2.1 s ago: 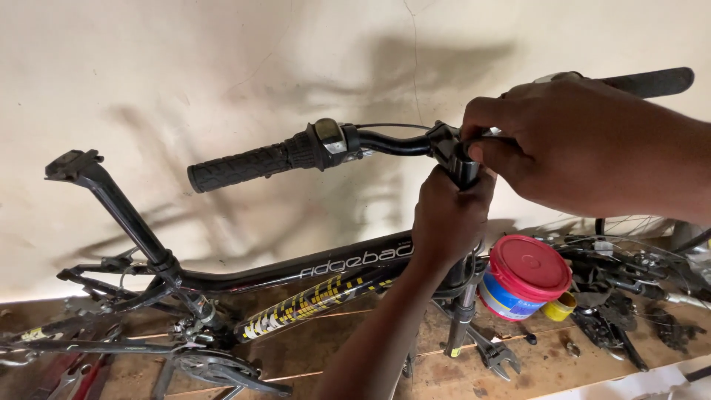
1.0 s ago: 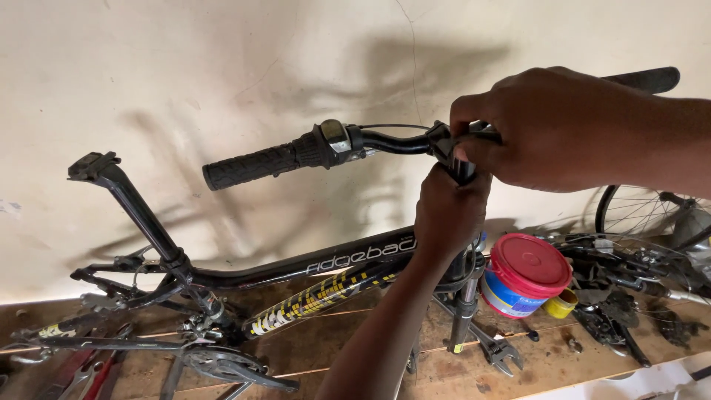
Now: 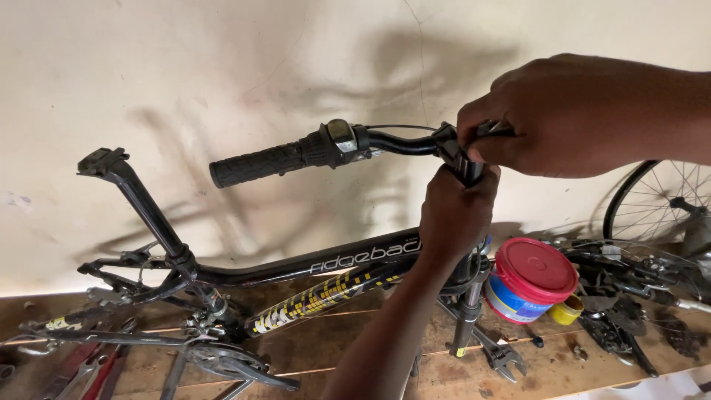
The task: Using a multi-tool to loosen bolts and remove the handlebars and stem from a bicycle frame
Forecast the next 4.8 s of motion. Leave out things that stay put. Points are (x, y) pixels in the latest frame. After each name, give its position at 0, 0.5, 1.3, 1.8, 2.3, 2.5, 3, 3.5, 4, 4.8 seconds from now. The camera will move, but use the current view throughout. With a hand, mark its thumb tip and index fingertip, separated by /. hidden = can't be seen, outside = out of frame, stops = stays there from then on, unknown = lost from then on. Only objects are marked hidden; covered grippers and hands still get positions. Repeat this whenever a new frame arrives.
black folding multi-tool: (493, 131) (492, 125) hidden hidden (474, 137) (468, 145) (465, 145) (453, 143) hidden hidden
black bicycle handlebars with stem: (448, 142) (449, 143) (446, 144) (443, 143) (440, 145) (437, 142) (428, 141) (427, 139) (422, 136) (403, 129)
left hand: (492, 170)/(483, 193) (492, 170)/(484, 199) (490, 169)/(475, 185) (487, 170)/(474, 177) (483, 172)/(472, 164) (477, 170)/(472, 182) (430, 107)/(471, 131) (456, 130)/(463, 147) (446, 129)/(448, 145) (423, 115)/(437, 136)
right hand: (483, 150)/(482, 158) (496, 129)/(487, 159) (471, 137)/(487, 158) (464, 133)/(483, 152) (460, 155)/(477, 150) (462, 166)/(481, 152) (461, 158)/(472, 159) (459, 140)/(472, 145) (435, 152)/(453, 129) (461, 133)/(460, 133)

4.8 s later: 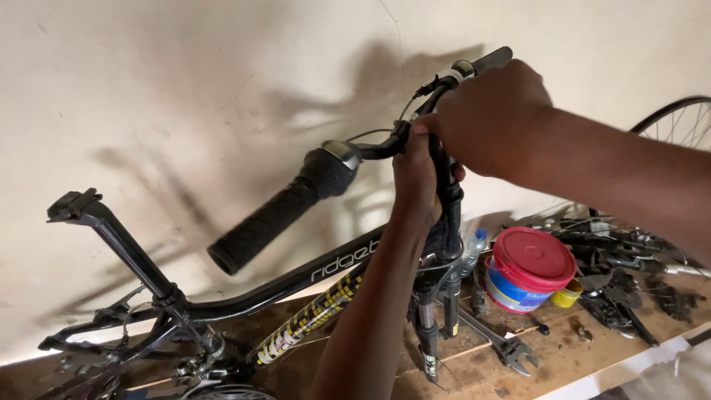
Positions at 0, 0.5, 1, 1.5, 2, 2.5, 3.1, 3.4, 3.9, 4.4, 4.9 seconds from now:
black folding multi-tool: hidden (445, 126) (455, 133) (463, 134) (471, 135) (499, 142) (567, 145) (560, 146) (545, 127) (529, 112) (530, 109)
black bicycle handlebars with stem: (407, 136) (405, 134) (414, 139) (426, 134) (422, 138) (444, 149) (487, 156) (473, 153) (474, 157) (467, 154) (464, 152)
left hand: (427, 119)/(444, 140) (435, 117)/(447, 130) (511, 202)/(504, 185) (455, 94)/(433, 122) (431, 123)/(435, 136) (454, 128)/(456, 137) (486, 61)/(500, 129) (483, 56)/(483, 116) (488, 57)/(494, 118) (460, 53)/(486, 107) (445, 43)/(487, 86)
right hand: (469, 135)/(467, 134) (430, 149)/(456, 126) (446, 154)/(476, 133) (507, 144)/(487, 132) (502, 148)/(488, 136) (498, 147)/(496, 132) (547, 152)/(564, 113) (620, 104)/(590, 126) (542, 67)/(559, 66) (494, 81)/(497, 65) (498, 44)/(523, 77)

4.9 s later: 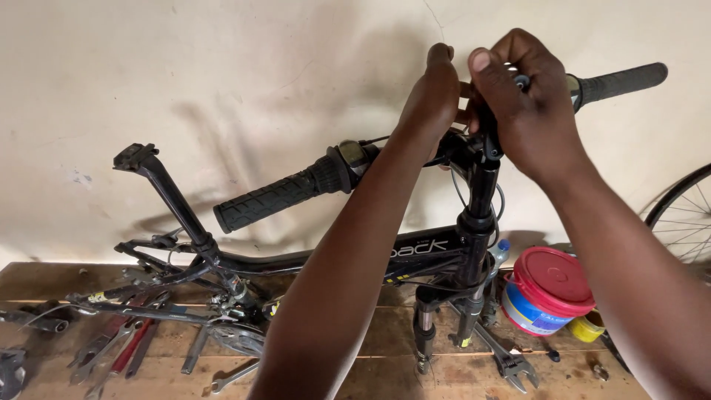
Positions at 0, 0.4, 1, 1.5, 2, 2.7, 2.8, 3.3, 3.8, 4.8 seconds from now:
black folding multi-tool: (500, 109) (505, 105) (506, 122) (505, 126) (503, 123) (502, 120) (504, 120) (500, 121) (510, 120) (500, 116)
left hand: (443, 48)/(482, 89) (439, 51)/(469, 78) (446, 49)/(477, 100) (447, 49)/(477, 98) (451, 51)/(480, 98) (449, 56)/(461, 100) (449, 53)/(460, 100) (435, 52)/(467, 92) (438, 53)/(469, 92) (453, 52)/(474, 111)
right hand: (474, 51)/(497, 82) (471, 68)/(510, 86) (463, 133)/(514, 96) (462, 125)/(485, 112) (465, 117)/(480, 111) (465, 108)/(483, 108) (467, 110)/(481, 109) (457, 123)/(462, 109) (474, 124)/(490, 99) (475, 57)/(503, 105)

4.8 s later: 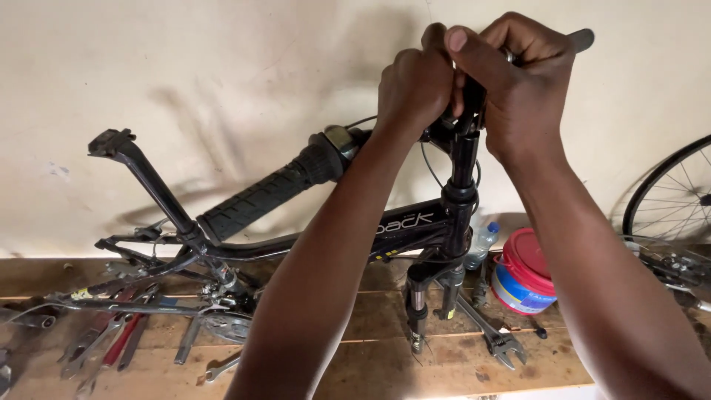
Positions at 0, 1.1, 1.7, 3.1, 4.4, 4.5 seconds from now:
black folding multi-tool: (478, 91) (474, 81) (467, 79) (465, 102) (480, 100) (483, 83)
left hand: (431, 28)/(454, 89) (433, 40)/(432, 68) (442, 41)/(435, 63) (429, 45)/(446, 61) (438, 70)/(443, 83) (433, 64)/(430, 73)
right hand: (451, 30)/(480, 80) (437, 64)/(458, 70) (422, 57)/(453, 71) (469, 36)/(426, 107) outside/(454, 67) (465, 60)/(457, 68)

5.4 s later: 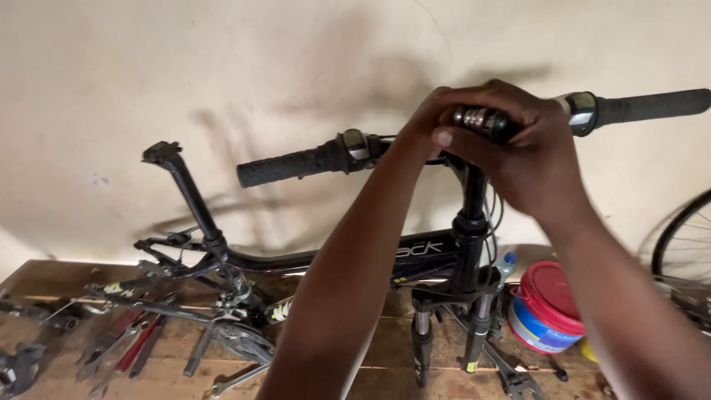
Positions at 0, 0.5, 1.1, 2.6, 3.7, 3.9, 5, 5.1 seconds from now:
black folding multi-tool: (484, 122) (497, 122) (511, 107) (469, 131) (477, 116) (483, 116) (485, 139) (485, 132)
left hand: (452, 111)/(448, 117) (463, 111)/(462, 122) (453, 130)/(452, 124) (420, 151)/(413, 158) (463, 110)/(459, 119) (467, 116)/(462, 125) (479, 120)/(478, 132) (468, 144)/(472, 139)
right hand: (439, 134)/(436, 103) (492, 54)/(478, 118) (488, 87)/(493, 91) (425, 81)/(415, 122) (437, 120)/(447, 104) (451, 116)/(450, 93) (462, 96)/(466, 126) (467, 83)/(463, 118)

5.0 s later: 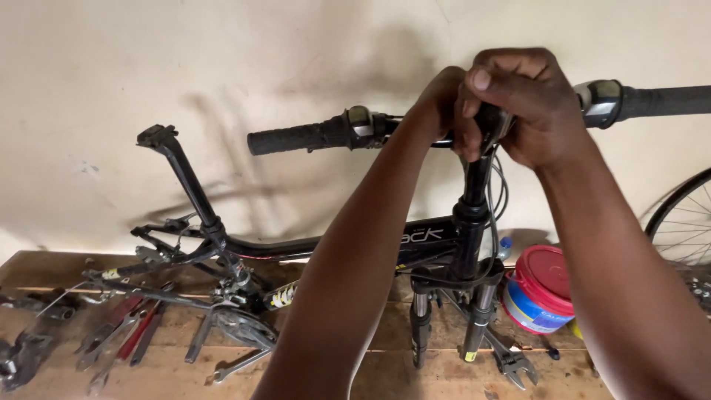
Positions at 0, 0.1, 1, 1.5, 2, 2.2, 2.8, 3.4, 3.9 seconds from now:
black folding multi-tool: (492, 124) (492, 117) (495, 97) (490, 97) (497, 97) (493, 96) (487, 88) (481, 94) (486, 105)
left hand: (481, 104)/(481, 116) (470, 129)/(474, 124) (461, 91)/(463, 99) (460, 88)/(461, 98) (469, 83)/(467, 101) (465, 88)/(463, 100) (459, 90)/(463, 105) (459, 95)/(461, 108) (461, 99)/(462, 113)
right hand: (468, 77)/(471, 110) (474, 62)/(468, 101) (467, 64)/(474, 74) (464, 64)/(470, 75) (469, 62)/(478, 74) (463, 61)/(475, 73) (458, 73)/(474, 70) (456, 67)/(468, 72) (454, 80)/(464, 86)

